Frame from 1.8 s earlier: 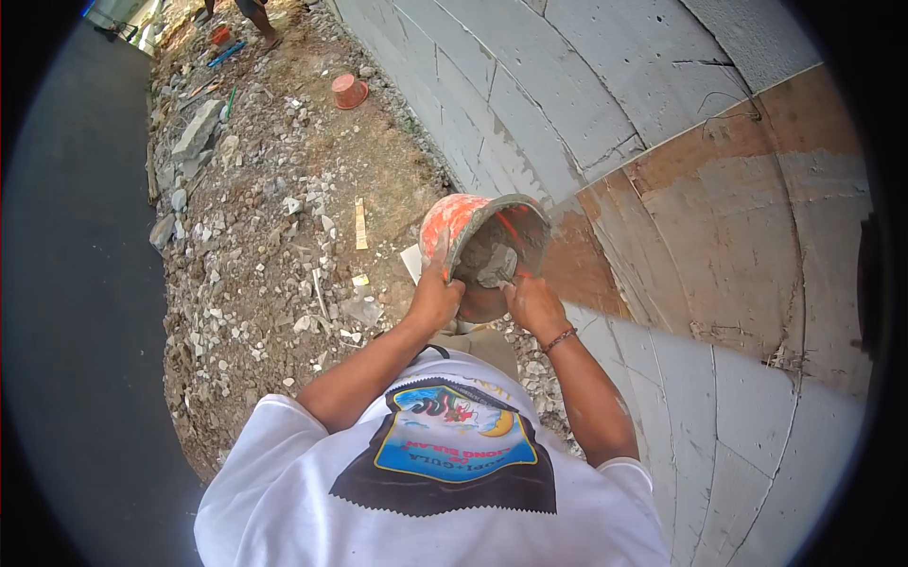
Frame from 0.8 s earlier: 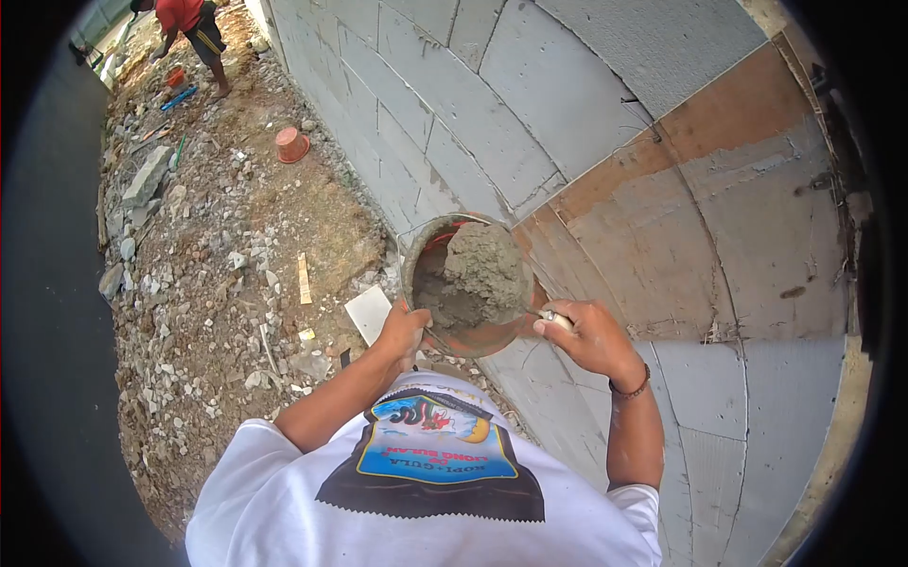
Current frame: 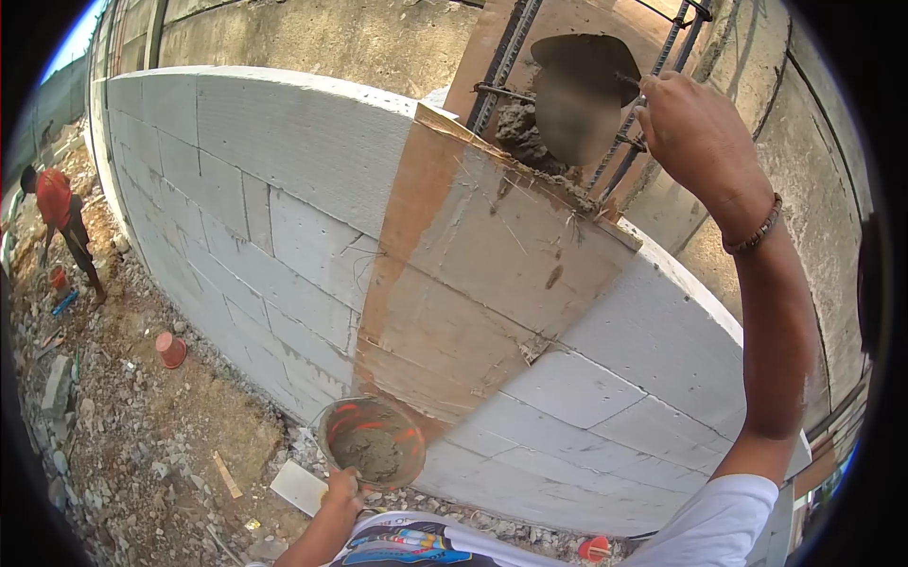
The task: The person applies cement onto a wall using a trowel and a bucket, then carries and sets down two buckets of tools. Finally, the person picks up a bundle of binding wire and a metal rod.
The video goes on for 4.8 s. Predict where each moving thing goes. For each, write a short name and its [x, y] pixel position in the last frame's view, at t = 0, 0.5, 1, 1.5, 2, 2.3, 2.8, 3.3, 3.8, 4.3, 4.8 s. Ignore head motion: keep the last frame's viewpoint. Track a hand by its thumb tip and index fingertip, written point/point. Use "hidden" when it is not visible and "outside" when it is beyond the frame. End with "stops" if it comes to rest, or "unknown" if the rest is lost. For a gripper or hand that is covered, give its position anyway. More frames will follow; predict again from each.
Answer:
cement-stained orange bucket: [370, 442] [367, 447] [374, 446] [379, 436] [390, 446] [402, 437] [385, 444] [378, 437] [382, 439] [375, 436] [400, 438]
wooden-handled trowel: [607, 74] [429, 425] [381, 472] [385, 465] [432, 421] [570, 206] [586, 86] [441, 402] [376, 457] [419, 428] [389, 459]
left hand: [358, 470]/[348, 454] [351, 473]/[336, 452] [345, 478]/[326, 431] [355, 472]/[332, 431] [365, 478]/[365, 462] [371, 474]/[379, 468] [360, 477]/[368, 467] [358, 469]/[358, 454] [366, 472]/[353, 444] [360, 469]/[341, 432] [360, 473]/[351, 426]
right hand: [666, 104]/[673, 105] [460, 434]/[463, 431] [396, 480]/[398, 469] [395, 474]/[400, 469] [473, 434]/[481, 433] [632, 240]/[632, 274] [638, 106]/[654, 103] [484, 434]/[494, 419] [390, 463]/[395, 454] [421, 453]/[422, 450] [397, 473]/[404, 475]

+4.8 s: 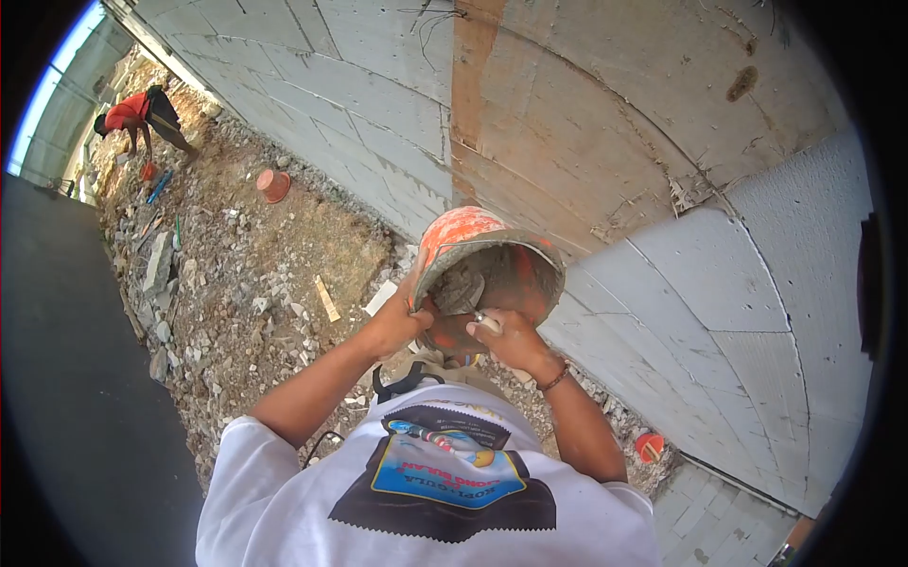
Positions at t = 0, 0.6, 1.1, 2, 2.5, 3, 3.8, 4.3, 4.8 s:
cement-stained orange bucket: [487, 278] [480, 271] [470, 280] [459, 278] [466, 264] [467, 270] [469, 256] [490, 260] [461, 242]
wooden-handled trowel: [468, 303] [621, 202] hidden [449, 320] [483, 281] [487, 271] [494, 286] [474, 290] [685, 46]
left hand: [425, 319]/[425, 255] [436, 309]/[446, 301] [430, 319]/[441, 312] [425, 319]/[418, 277] [438, 315]/[413, 263] [422, 308]/[422, 289] [436, 308]/[422, 251] [424, 305]/[431, 251] [425, 296]/[435, 282]
right hand: [473, 325]/[484, 326] [715, 308]/[669, 306] unknown

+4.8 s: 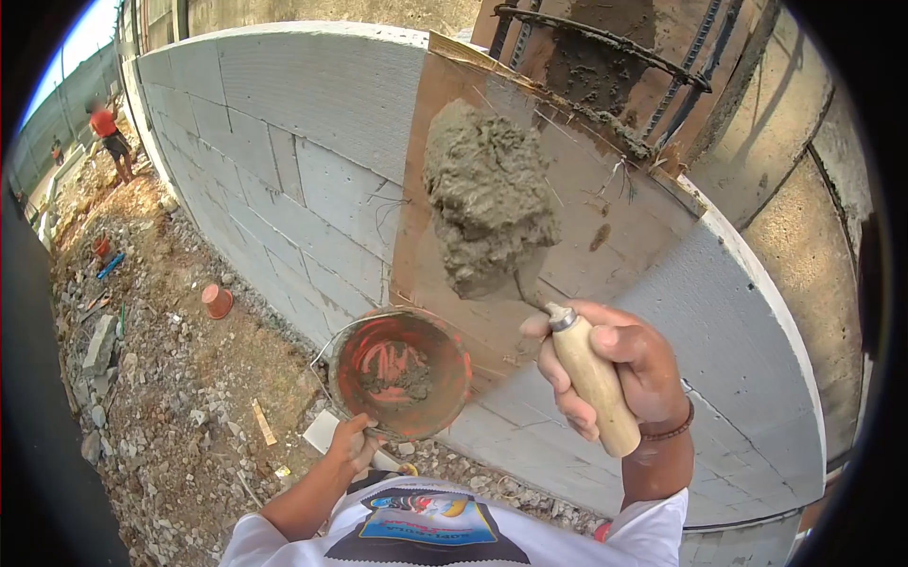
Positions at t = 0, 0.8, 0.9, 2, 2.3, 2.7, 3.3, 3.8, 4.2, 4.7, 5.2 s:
cement-stained orange bucket: [399, 374] [383, 381] [385, 386] [382, 369] [387, 366] [393, 369] [357, 360] [362, 359] [383, 373] [371, 378] [374, 370]
wooden-handled trowel: [518, 272] [409, 380] [403, 375] [387, 385] [403, 390] [382, 389] [540, 192] [690, 102] [394, 372] [384, 378] [370, 409]
left hand: [371, 418]/[378, 407] [360, 415]/[355, 397] [364, 417]/[354, 397] [358, 409]/[344, 376] [368, 413]/[349, 361] [344, 402]/[347, 367] [346, 401]/[355, 392] [349, 399]/[358, 387] [360, 417]/[352, 395] [350, 419]/[330, 383] [343, 419]/[322, 368]
right hand: [602, 324]/[533, 328] [462, 405]/[456, 380] [439, 406]/[437, 390] [413, 407]/[412, 386] [404, 402]/[403, 398] [400, 401]/[385, 409] [633, 279]/[522, 237] [661, 222]/[653, 172] [412, 413]/[412, 395] [414, 410]/[404, 389] [395, 416]/[376, 419]

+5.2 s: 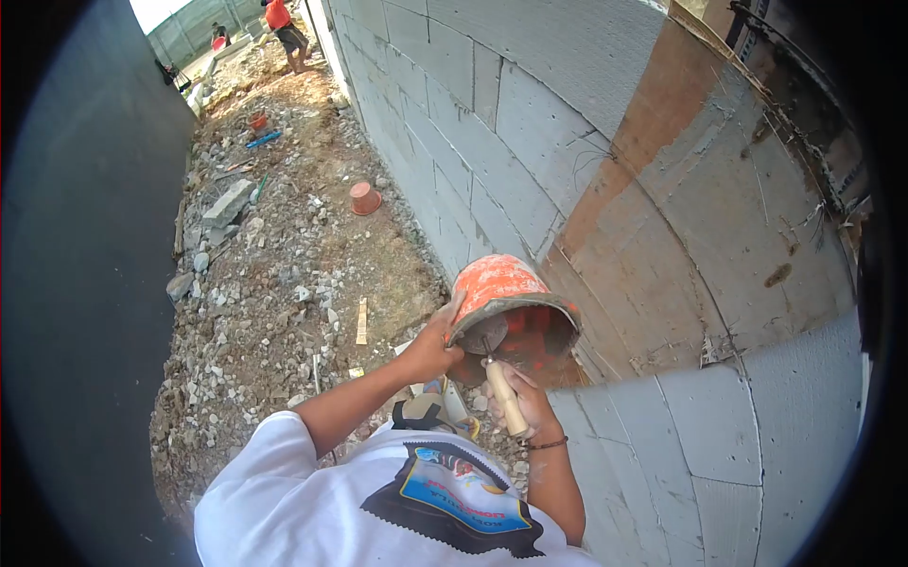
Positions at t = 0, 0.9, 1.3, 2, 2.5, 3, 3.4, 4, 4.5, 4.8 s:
cement-stained orange bucket: [511, 312] [443, 222] [444, 195] [418, 199] [405, 235] [341, 339] [312, 383] [368, 342] [323, 414] [313, 435]
wooden-handled trowel: [488, 349] hidden hidden [637, 337] [534, 345] [463, 364] [498, 388] [498, 383] [526, 367] [512, 373]
left hand: [457, 346]/[461, 288] [416, 234]/[433, 232] [416, 204]/[433, 202] [392, 217]/[399, 218] [382, 250]/[392, 249] [339, 352]/[344, 353] [308, 400]/[310, 401] [359, 362]/[362, 360] [320, 427]/[326, 425] [312, 446]/[316, 443]

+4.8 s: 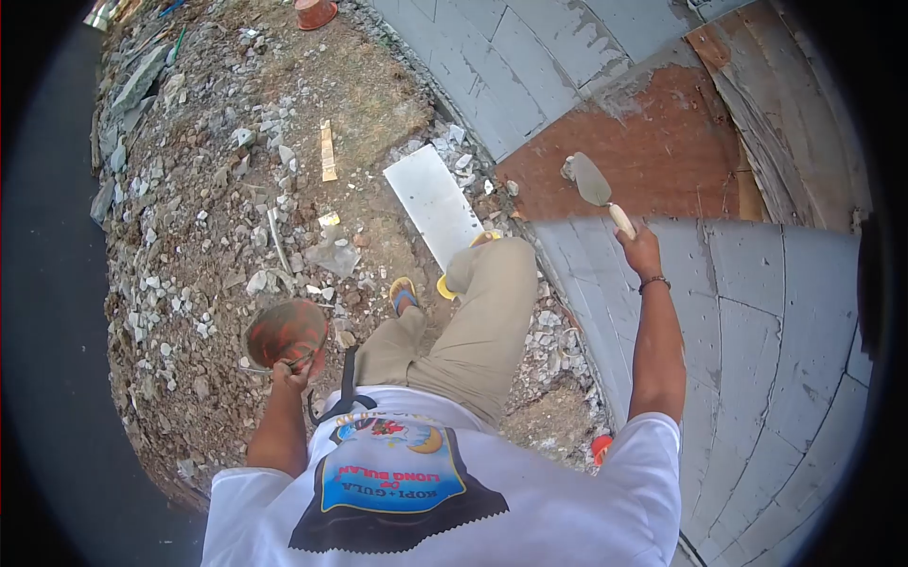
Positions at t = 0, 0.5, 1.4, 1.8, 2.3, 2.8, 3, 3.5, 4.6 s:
cement-stained orange bucket: [287, 335] [308, 279] [435, 216] stops
wooden-handled trowel: [599, 191] [610, 179] [441, 225] [446, 212] stops
left hand: [289, 353]/[294, 346] [304, 307]/[309, 304] [412, 233]/[411, 235] [417, 232]/[417, 243] [319, 360]/[328, 363] [352, 412]/[361, 412] [357, 438]/[362, 435] [427, 428]/[432, 417] [583, 477]/[581, 470]
right hand: [620, 226]/[629, 223] [611, 210]/[619, 206] [460, 255]/[462, 243] [470, 252]/[470, 250] [349, 272]/[340, 257] [273, 298]/[268, 284] [288, 330]/[282, 314] [251, 329]/[255, 332] [444, 515]/[439, 510]

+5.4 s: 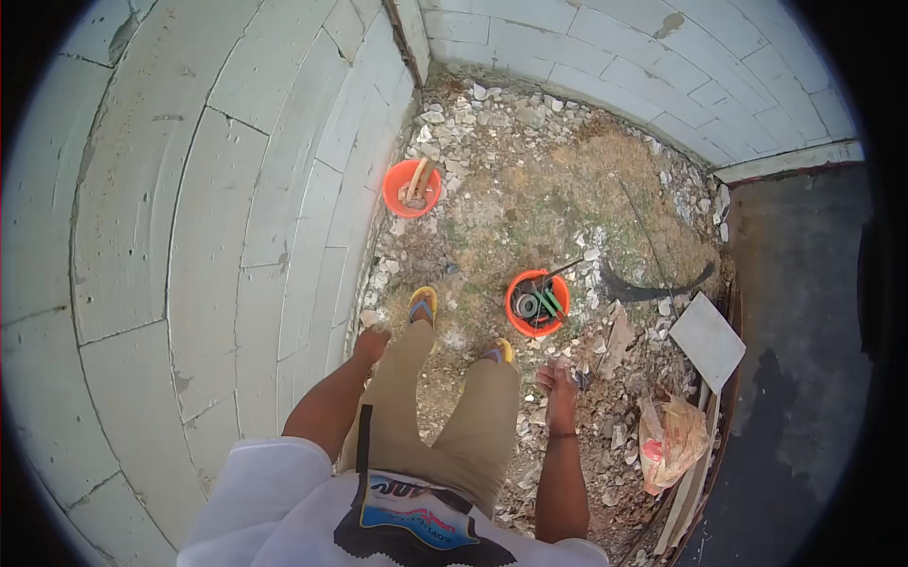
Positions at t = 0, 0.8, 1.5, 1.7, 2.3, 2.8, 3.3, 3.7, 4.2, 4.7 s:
orange bucket with hammers: [411, 187] [411, 187] [424, 220] [436, 240] [499, 308] [525, 439] [521, 531] outside outside outside
orange bucket with green-handled tools and discs: [538, 302] [536, 302] [535, 335] [522, 373] [373, 488] [339, 476] [348, 497] outside outside outside
left hand: [388, 328]/[384, 321] [424, 228]/[415, 210] [428, 219]/[414, 220] [437, 244]/[429, 245] [535, 330]/[519, 332] [554, 483]/[542, 483] [536, 553]/[531, 553] outside outside outside
right hand: [559, 361]/[548, 358] [537, 287]/[537, 287] [558, 345]/[552, 346] [541, 396]/[534, 393] [388, 515]/[378, 509] [338, 513]/[336, 504] [352, 520]/[354, 514] outside outside outside

